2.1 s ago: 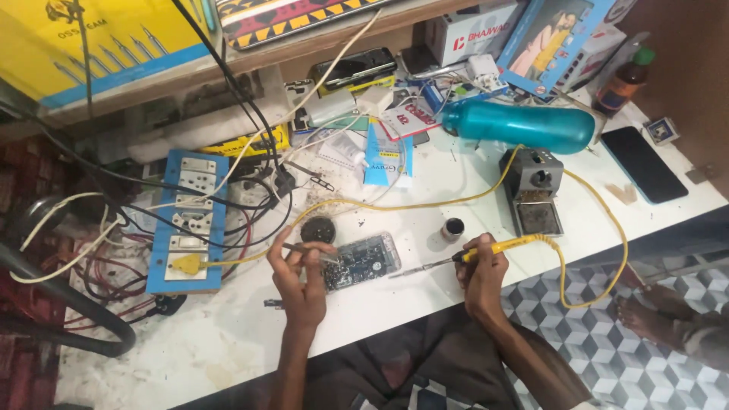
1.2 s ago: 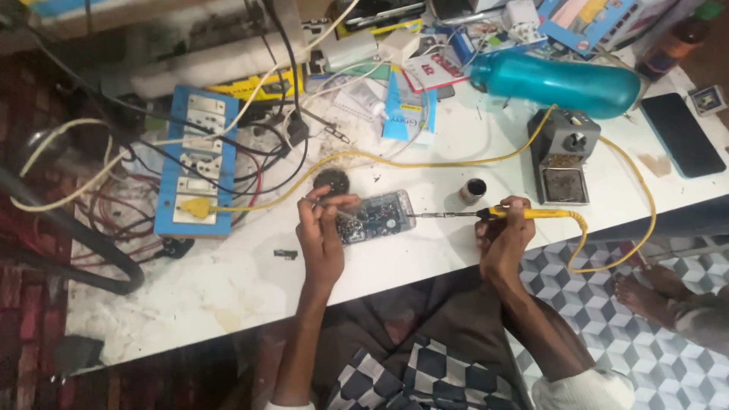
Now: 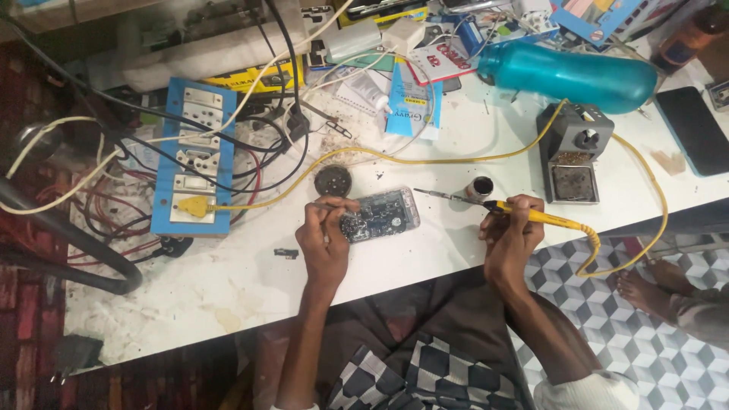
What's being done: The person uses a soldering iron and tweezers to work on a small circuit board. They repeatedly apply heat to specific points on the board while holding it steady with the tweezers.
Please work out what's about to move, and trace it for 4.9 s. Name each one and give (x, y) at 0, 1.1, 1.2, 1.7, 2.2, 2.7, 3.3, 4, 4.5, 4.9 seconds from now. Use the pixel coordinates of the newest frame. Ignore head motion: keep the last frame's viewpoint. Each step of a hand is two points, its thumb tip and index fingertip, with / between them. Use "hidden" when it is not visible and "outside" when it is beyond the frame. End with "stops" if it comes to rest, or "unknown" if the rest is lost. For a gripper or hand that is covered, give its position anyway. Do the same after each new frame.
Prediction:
yellow soldering iron: (499, 206) (495, 204) (493, 201) (490, 205) (485, 205) stops
left hand: (336, 206)/(340, 206) (339, 207)/(342, 201) (339, 207)/(341, 201) (337, 209)/(341, 205) (337, 209)/(341, 206) (336, 209)/(341, 207) (338, 208)/(341, 206) (339, 202)/(319, 178) (344, 203)/(324, 183) (349, 203)/(324, 184)
right hand: (526, 201)/(513, 204) (512, 194)/(504, 199) (513, 191)/(504, 198) (506, 195)/(496, 201) (500, 195)/(493, 201) (497, 194)/(491, 199) stops

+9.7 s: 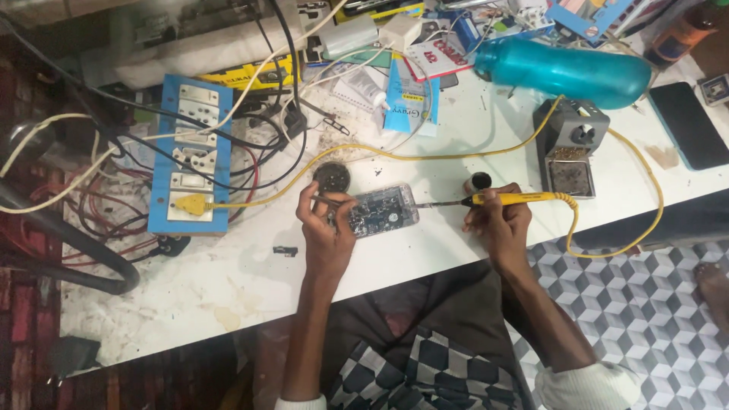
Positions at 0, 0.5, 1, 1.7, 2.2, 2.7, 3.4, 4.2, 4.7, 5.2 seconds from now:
right hand: (494, 191)/(486, 197) (501, 190)/(492, 199) (503, 189)/(494, 197) (503, 192)/(494, 200) (502, 193)/(494, 200) (500, 192)/(493, 201) (496, 201)/(497, 208) (506, 196)/(503, 205) (500, 196)/(495, 208) (502, 196)/(496, 205)

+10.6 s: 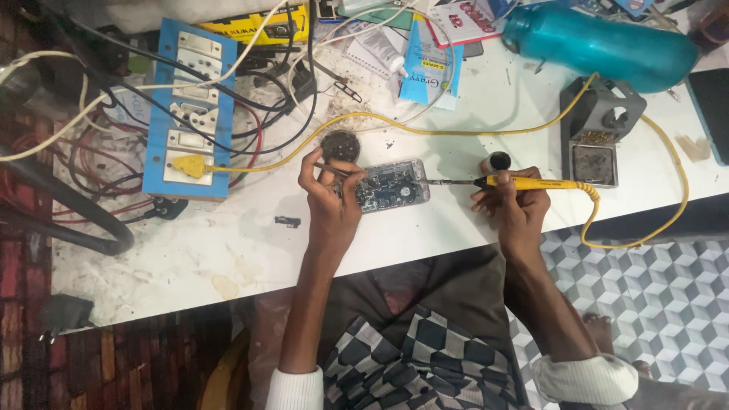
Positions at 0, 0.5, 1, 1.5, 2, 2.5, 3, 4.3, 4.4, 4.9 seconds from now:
metal tweezers: (336, 171) (333, 168) (333, 166) (338, 167) (338, 165) (344, 159) (352, 160) (342, 150) (344, 154) (347, 158)
left hand: (355, 174)/(321, 150) (354, 173)/(319, 149) (353, 171)/(319, 145) (356, 171)/(321, 145) (358, 169)/(317, 138) (361, 166)/(319, 135) (367, 163)/(334, 135) (359, 160)/(326, 125) stops

